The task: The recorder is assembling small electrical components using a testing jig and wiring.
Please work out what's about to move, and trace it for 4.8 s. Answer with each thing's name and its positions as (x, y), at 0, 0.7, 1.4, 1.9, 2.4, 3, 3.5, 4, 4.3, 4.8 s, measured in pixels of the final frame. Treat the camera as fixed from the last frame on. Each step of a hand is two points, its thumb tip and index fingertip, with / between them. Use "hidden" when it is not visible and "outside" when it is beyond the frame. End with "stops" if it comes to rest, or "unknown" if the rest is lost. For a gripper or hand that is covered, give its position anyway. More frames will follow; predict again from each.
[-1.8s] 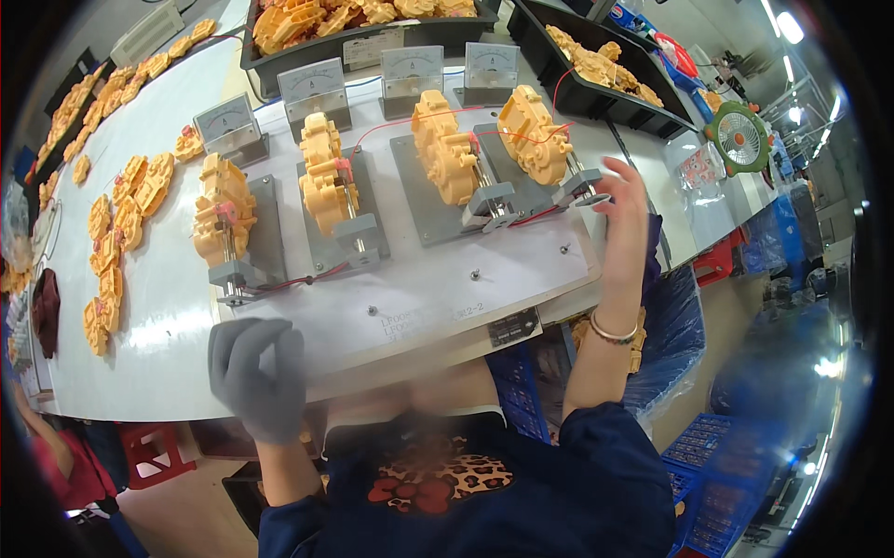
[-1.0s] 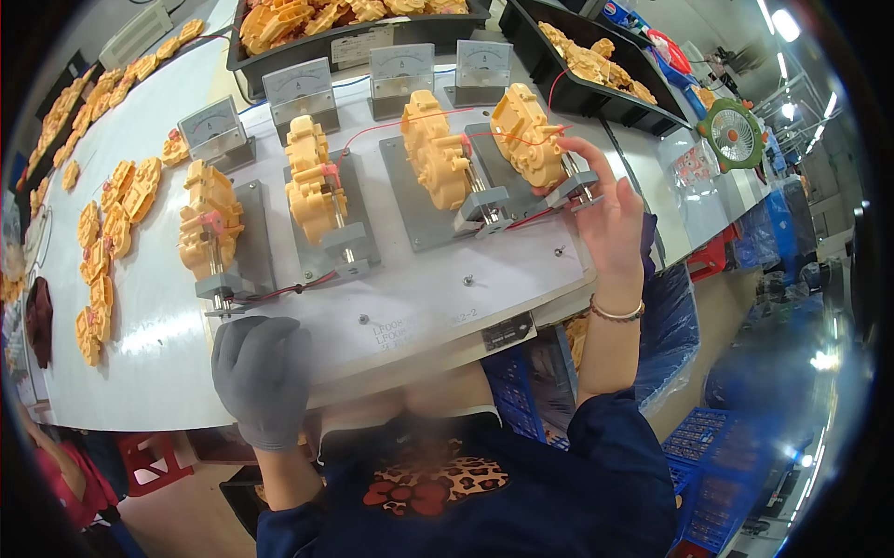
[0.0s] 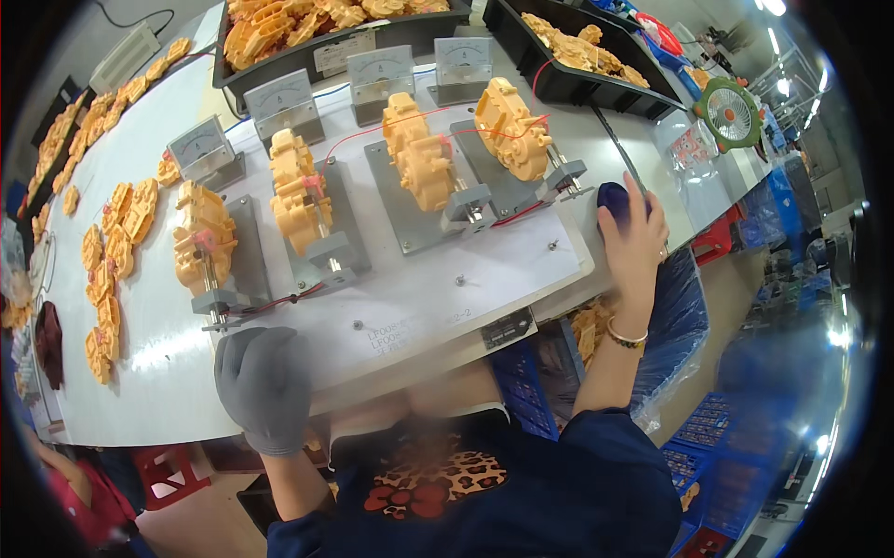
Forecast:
dark purple cloth: (615, 206) (607, 233) (608, 231) (611, 215) stops
left hand: (292, 350)/(284, 340) (509, 207)/(504, 119) (541, 217)/(479, 130) (530, 221)/(480, 127) (517, 210)/(507, 128) (503, 213)/(498, 128) (494, 214)/(490, 131) (519, 207)/(501, 132) (503, 218)/(499, 132) (518, 225)/(516, 103)
right hand: (604, 212)/(621, 185) (592, 226)/(596, 226) (589, 229)/(593, 227) (588, 226)/(604, 205) stops

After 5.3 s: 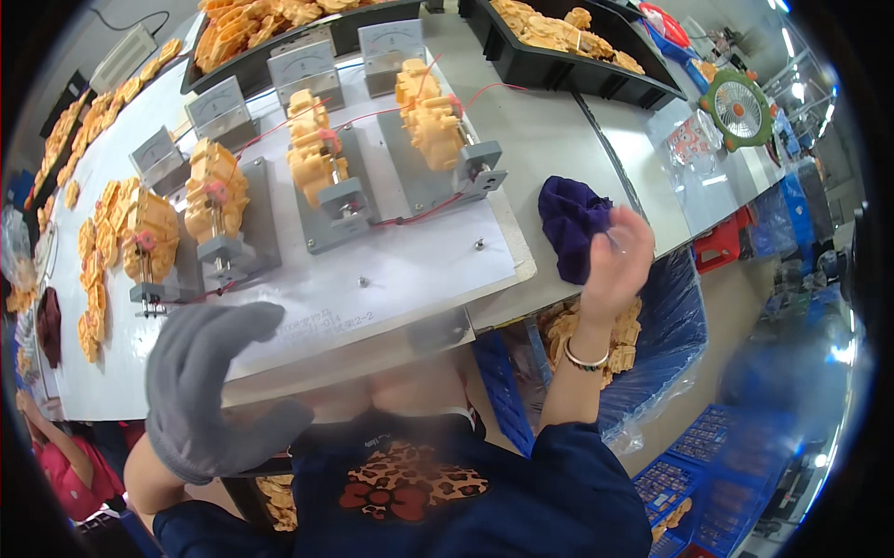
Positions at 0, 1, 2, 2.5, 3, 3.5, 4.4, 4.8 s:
dark purple cloth: (571, 223) (571, 223) (571, 223) (533, 201) (471, 200) stops
left hand: (294, 403)/(265, 321) (256, 411)/(240, 377) (191, 381)/(175, 353) (215, 340)/(201, 323) (224, 341)/(208, 336) (217, 341)/(203, 340) (205, 337)/(199, 346) (209, 335)/(198, 356)
right hand: (593, 236)/(620, 207) (526, 213)/(587, 154) (580, 224)/(608, 188) (548, 190)/(555, 197) (587, 197)/(603, 177) (487, 221)/(490, 232) (501, 212)/(514, 227) (506, 219)/(517, 244)

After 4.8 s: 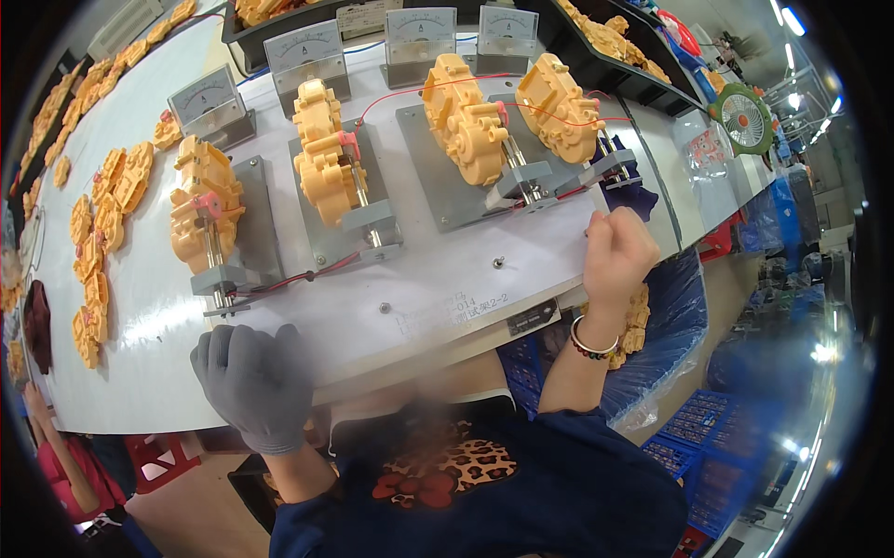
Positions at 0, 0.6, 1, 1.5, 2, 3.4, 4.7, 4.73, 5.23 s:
left hand: (273, 329)/(262, 357) (384, 302)/(375, 314) (363, 338)/(355, 335) (278, 344)/(265, 335) (284, 351)/(270, 336) (268, 348)/(259, 337) (309, 341)/(294, 335) (299, 341)/(284, 337) (270, 329)/(264, 343)
right hand: (598, 212)/(605, 235) (505, 260)/(509, 261) (564, 263)/(570, 243) (594, 188)/(597, 181) (603, 186)/(608, 187) (660, 204)/(666, 194) (583, 224)/(587, 217) (587, 224)/(591, 217) (487, 275)/(483, 275)

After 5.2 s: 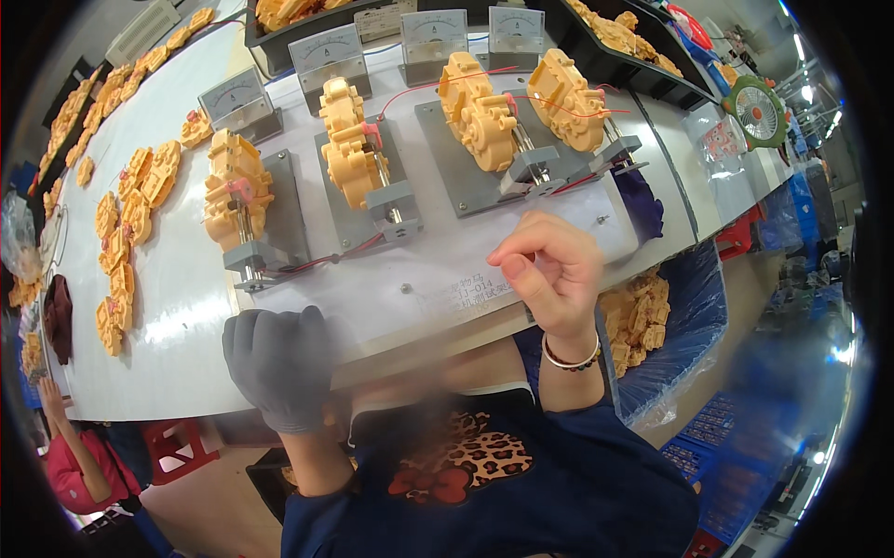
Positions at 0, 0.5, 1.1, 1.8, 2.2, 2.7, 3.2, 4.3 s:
orange plastic gearbox: (237, 190) (237, 190) (237, 190) (131, 380) (678, 355) hidden hidden hidden
left hand: (295, 314)/(289, 327) (282, 334)/(281, 306) (292, 324)/(285, 312) (117, 388)/(121, 281) (657, 460)/(694, 395) (304, 308)/(303, 311) stops
right hand: (502, 257)/(498, 258) (512, 254)/(507, 257) (388, 345)/(370, 308) (299, 342)/(264, 246) (305, 346)/(295, 235) (407, 294)/(411, 285) (413, 287)/(414, 275) (422, 290)/(415, 290)

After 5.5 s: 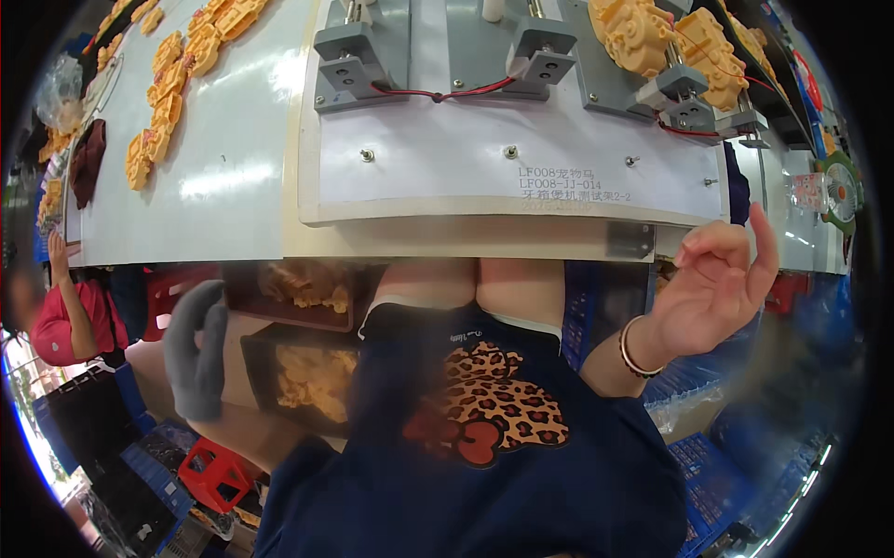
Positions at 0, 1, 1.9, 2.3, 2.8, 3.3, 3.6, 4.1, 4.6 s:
orange plastic gearbox: (631, 31) (631, 31) (631, 31) (631, 31) (807, 190) hidden hidden hidden hidden
left hand: (226, 310)/(216, 290) (436, 169)/(440, 146) (450, 172)/(443, 155) (625, 101)/(651, 39) (805, 272)/(791, 198) (522, 232)/(525, 183) (355, 180)/(367, 175) (346, 156)/(366, 162) (355, 158)/(372, 159)
right hand: (737, 272)/(754, 195) (624, 169)/(638, 155) (624, 171)/(631, 166) (623, 143)/(660, 98) (636, 162)/(661, 120) (699, 182)/(705, 178) (695, 177)/(699, 177) (701, 186)/(702, 183) (703, 187)/(703, 184)

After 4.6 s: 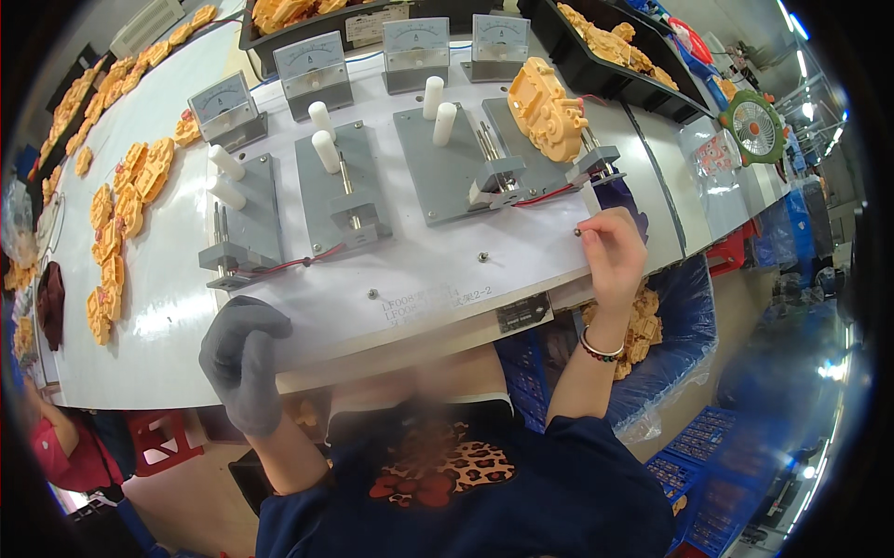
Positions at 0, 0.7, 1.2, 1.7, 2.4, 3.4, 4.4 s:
orange plastic gearbox: (546, 110) (550, 105) (680, 59) hidden hidden hidden hidden
orange plastic gearbox: (112, 276) (112, 276) (112, 276) (112, 276) (162, 260) (204, 199) (204, 199)
orange plastic gearbox: (101, 314) (101, 314) (101, 314) (101, 314) (101, 314) (101, 314) (117, 242)
left hand: (259, 335)/(276, 324) (585, 205)/(586, 148) (708, 171)/(689, 156) (468, 382)/(487, 360) (169, 284)/(153, 265) (201, 217)/(220, 160) (101, 304)/(119, 210)
right hand: (586, 230)/(585, 227) (576, 210)/(607, 167) (570, 228)/(591, 183) (582, 223)/(613, 161) (279, 351)/(240, 274) (290, 352)/(256, 252) (400, 314)/(375, 248)

